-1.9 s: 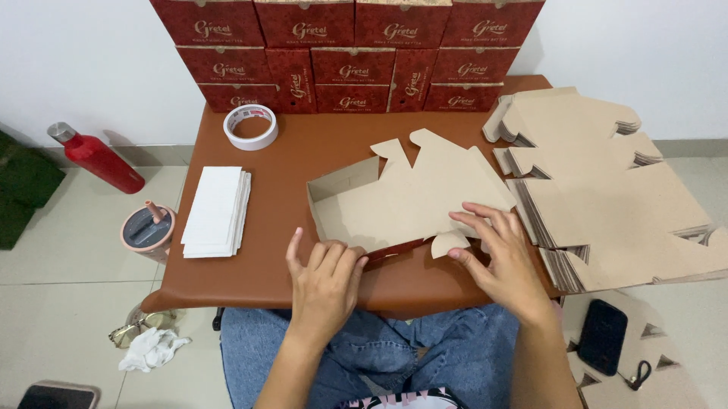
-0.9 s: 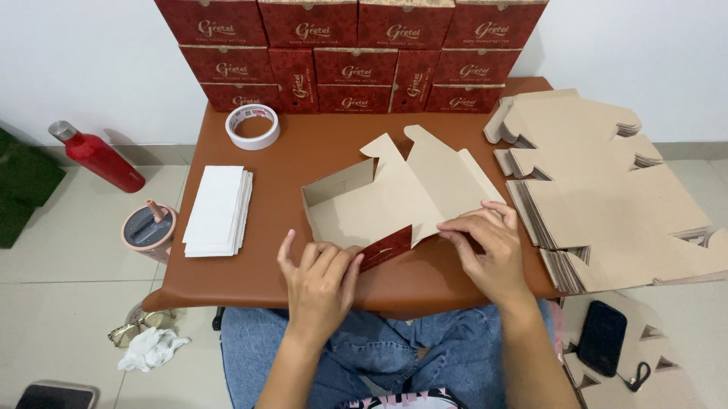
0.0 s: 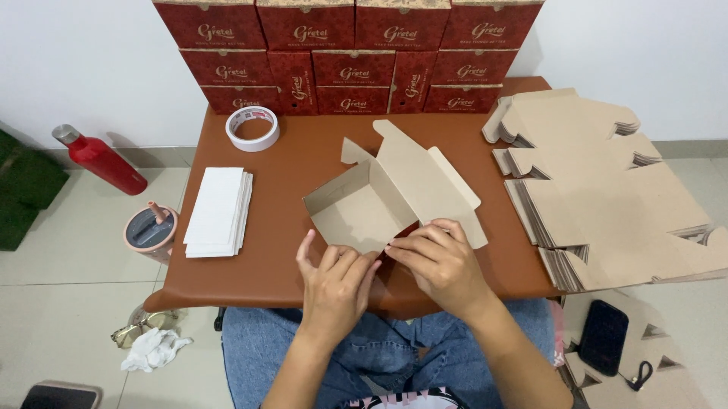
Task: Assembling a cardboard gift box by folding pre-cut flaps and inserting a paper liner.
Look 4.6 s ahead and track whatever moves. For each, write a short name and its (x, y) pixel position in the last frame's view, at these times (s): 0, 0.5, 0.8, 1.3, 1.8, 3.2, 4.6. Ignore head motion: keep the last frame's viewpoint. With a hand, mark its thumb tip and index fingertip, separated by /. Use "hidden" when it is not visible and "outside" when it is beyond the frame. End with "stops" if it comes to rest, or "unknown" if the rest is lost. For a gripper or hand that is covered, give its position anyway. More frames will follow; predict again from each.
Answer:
red and tan cardboard gift box: (375, 204) (372, 213) (375, 210) (406, 211) (403, 209) (404, 213) (395, 205)
left hand: (375, 261)/(375, 254) (412, 295)/(397, 259) (347, 288)/(362, 254) (348, 273)/(361, 249) (367, 250)/(364, 244) (381, 257)/(388, 255) (193, 251)/(189, 228)
right hand: (400, 257)/(390, 252) (419, 259)/(406, 248) (414, 282)/(405, 251) (413, 290)/(418, 260) (418, 272)/(412, 261) (405, 274)/(397, 265) (253, 263)/(237, 253)

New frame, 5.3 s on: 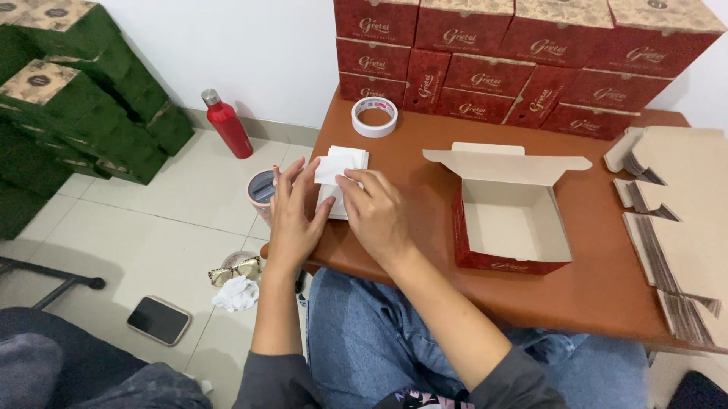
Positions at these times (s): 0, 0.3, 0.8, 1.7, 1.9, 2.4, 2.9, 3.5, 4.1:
red and tan cardboard gift box: (510, 214) (510, 214) (510, 214) (510, 214) (510, 214) (518, 210) (530, 210) (521, 238) (522, 235)
white paper liner: (336, 173) (387, 199) (521, 229) (535, 241) stops
left hand: (335, 198)/(320, 159) (359, 201)/(356, 197) (476, 212)/(477, 209) (475, 179)/(473, 177) (433, 133)/(411, 140) (452, 144)/(452, 124) (473, 177)/(473, 151) (474, 235)/(472, 220) (476, 244)/(478, 201)
right hand: (347, 188)/(338, 180) (431, 205)/(424, 191) (561, 237)/(556, 232) (597, 194)/(600, 195) (618, 161)/(618, 157) (616, 168)/(621, 146) (617, 199)/(626, 170) (582, 250)/(592, 233) (569, 258)/(582, 229)

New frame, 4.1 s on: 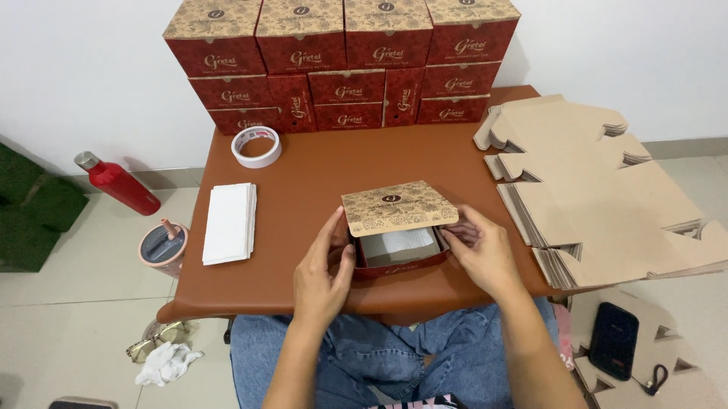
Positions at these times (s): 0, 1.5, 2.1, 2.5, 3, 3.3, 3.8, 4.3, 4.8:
red and tan cardboard gift box: (398, 227) (398, 226) (396, 229) (398, 229) (398, 229) (394, 226) (340, 167) outside outside
left hand: (350, 249)/(340, 209) (352, 256)/(352, 224) (364, 270)/(370, 247) (369, 271)/(376, 249) (364, 276)/(378, 257) (365, 279)/(372, 252) (301, 212)/(267, 170) (143, 12)/outside (152, 8)/outside
right hand: (443, 236)/(447, 207) (459, 236)/(430, 207) (447, 249)/(436, 231) (454, 255)/(442, 228) (459, 257)/(438, 241) (434, 268)/(432, 234) (378, 211)/(381, 169) (234, 18)/outside (234, 14)/outside

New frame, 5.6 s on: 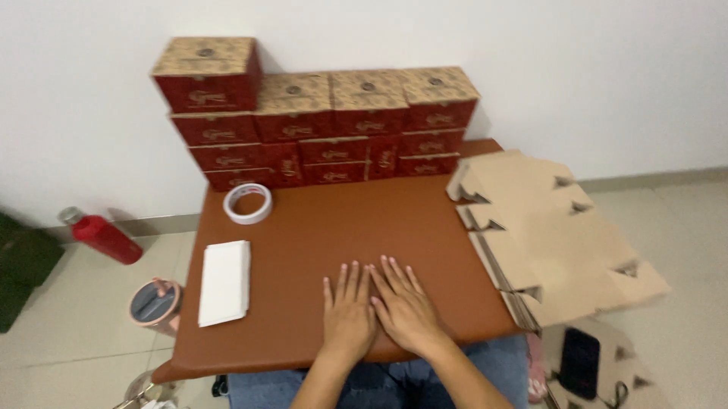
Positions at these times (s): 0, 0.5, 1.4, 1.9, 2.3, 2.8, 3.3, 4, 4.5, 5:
red and tan die-cut cardboard box blank: (548, 236) (548, 236) (552, 233) (517, 258) (369, 281) (357, 266) (362, 267) (366, 299) (361, 281) (362, 279)
left hand: (372, 305)/(364, 270) (476, 299)/(471, 268) (547, 303)/(546, 290) (478, 312)/(482, 312) (305, 383)/(314, 373) (303, 334)/(289, 298) (314, 345)/(321, 312) (299, 367)/(306, 355) (310, 296)/(280, 285) (310, 296)/(295, 273)
right hand: (375, 301)/(375, 267) (492, 319)/(488, 292) (569, 303)/(561, 301) (578, 321)/(564, 302) (416, 368)/(403, 345) (393, 311)/(394, 289) (317, 372)/(327, 319) (468, 345)/(442, 333) (422, 286)/(421, 257) (316, 334)/(312, 291)

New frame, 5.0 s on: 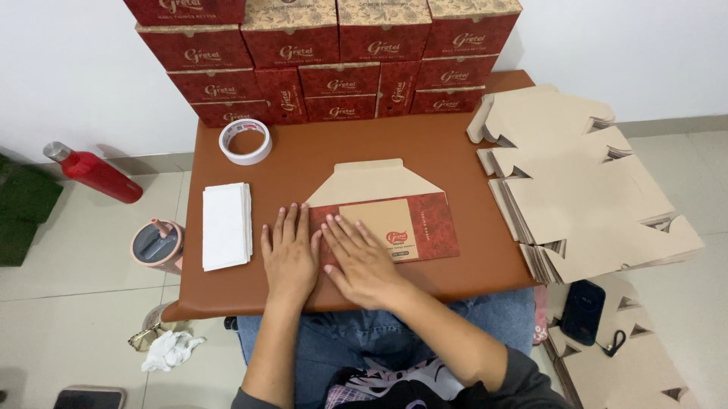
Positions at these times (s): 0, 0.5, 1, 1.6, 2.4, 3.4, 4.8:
red and tan die-cut cardboard box blank: (375, 218) (381, 223) (384, 254) (372, 227) (375, 226) (381, 229) (376, 220)
left hand: (321, 233)/(306, 209) (332, 228)/(317, 179) (314, 289)/(336, 269) (328, 232)/(316, 191) (323, 230)/(340, 168) (326, 231)/(337, 200) (366, 230)/(298, 195)
right hand: (328, 270)/(324, 228) (431, 216)/(429, 175) (465, 261)/(429, 252) (415, 217)/(410, 187) (402, 203)/(401, 167) (439, 204)/(432, 185) (395, 257)/(402, 219)

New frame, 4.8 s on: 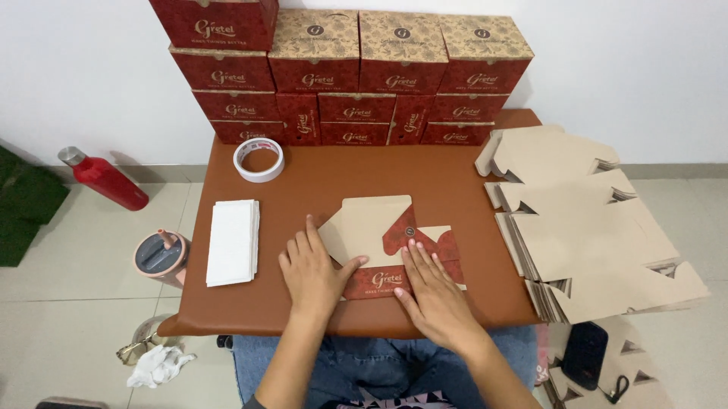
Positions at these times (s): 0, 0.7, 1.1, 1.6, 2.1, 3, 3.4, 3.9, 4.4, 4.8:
red and tan die-cut cardboard box blank: (381, 250) (381, 245) (383, 251) (391, 236) (360, 231) (376, 260) (372, 258) (372, 262) (393, 262) (393, 260)
left hand: (370, 259)/(306, 219) (381, 252)/(352, 205) (358, 245)/(327, 196) (356, 244)/(329, 201) (312, 213)/(294, 202) (315, 333)/(323, 331) (333, 294)/(329, 256) (262, 298)/(249, 304) (338, 302)/(301, 258) (350, 317)/(325, 268)
right hand: (398, 289)/(407, 250) (402, 283)/(405, 245) (411, 267)/(421, 224) (435, 220)/(449, 191) (359, 298)/(346, 262) (529, 305)/(496, 272) (461, 300)/(463, 282) (332, 357)/(335, 298) (357, 341)/(364, 328) (389, 192)/(373, 198)

